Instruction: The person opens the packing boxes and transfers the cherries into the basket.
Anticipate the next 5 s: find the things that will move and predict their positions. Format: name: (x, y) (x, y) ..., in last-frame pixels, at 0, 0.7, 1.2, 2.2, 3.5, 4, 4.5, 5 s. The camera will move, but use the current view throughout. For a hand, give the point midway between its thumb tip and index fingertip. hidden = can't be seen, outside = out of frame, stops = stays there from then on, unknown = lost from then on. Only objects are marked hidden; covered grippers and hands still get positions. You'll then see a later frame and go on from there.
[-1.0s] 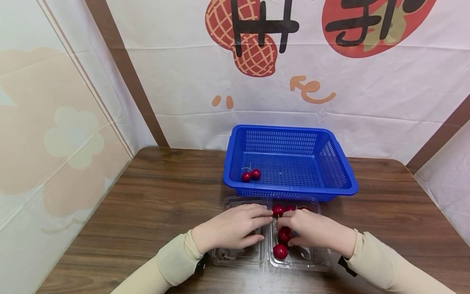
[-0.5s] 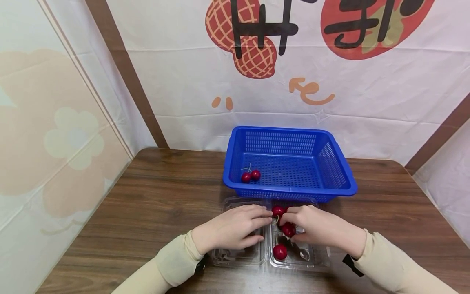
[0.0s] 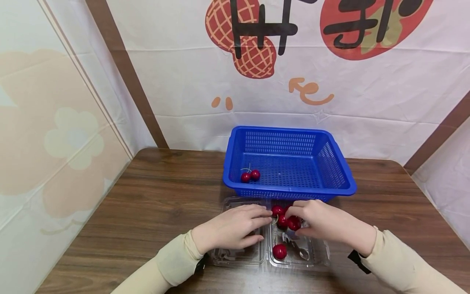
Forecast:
red cherry: (295, 223) (298, 207) (297, 196) (293, 172) (278, 159) (271, 161) (268, 161) (264, 162)
right hand: (280, 227) (284, 210) (284, 200) (280, 178) (267, 163) (260, 165) (257, 165) (254, 166)

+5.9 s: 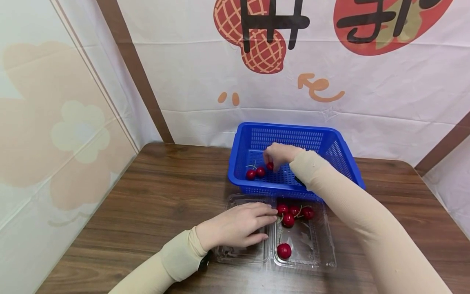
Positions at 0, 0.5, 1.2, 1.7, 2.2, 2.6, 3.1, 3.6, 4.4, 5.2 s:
right hand: (261, 169) (261, 172) (259, 172) (259, 173) (261, 171) (265, 167) (269, 161) (279, 160) (293, 169) (295, 191)

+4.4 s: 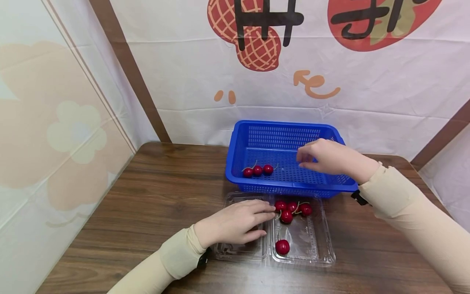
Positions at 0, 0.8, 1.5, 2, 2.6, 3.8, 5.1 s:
red cherry: (282, 247) (282, 247) (282, 247) (282, 247) (282, 247) (282, 247) (293, 229)
right hand: (289, 166) (292, 188) (283, 212) (277, 227) (273, 244) (272, 249) (281, 232)

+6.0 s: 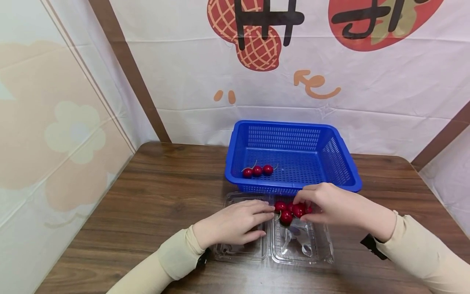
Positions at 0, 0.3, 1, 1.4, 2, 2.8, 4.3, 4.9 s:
red cherry: (299, 210) (300, 202) (300, 186) (299, 173) (294, 164) (286, 159) (281, 160) (279, 163)
right hand: (288, 212) (289, 205) (288, 189) (287, 178) (283, 168) (276, 162) (272, 162) (270, 164)

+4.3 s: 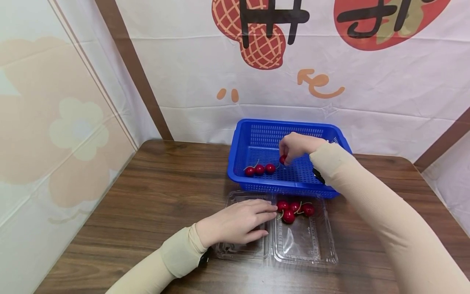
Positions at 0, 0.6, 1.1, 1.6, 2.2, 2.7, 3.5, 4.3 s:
red cherry: (283, 159) (281, 162) (281, 165) (281, 167) stops
right hand: (274, 162) (272, 163) (272, 166) (272, 168) (271, 169) (269, 169) (269, 169) (270, 164)

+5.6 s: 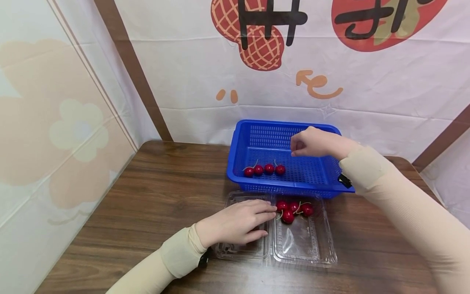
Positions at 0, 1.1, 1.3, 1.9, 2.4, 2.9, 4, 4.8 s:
right hand: (283, 155) (288, 175) (288, 180) (287, 194) (283, 206) (280, 214) (278, 225) (278, 226)

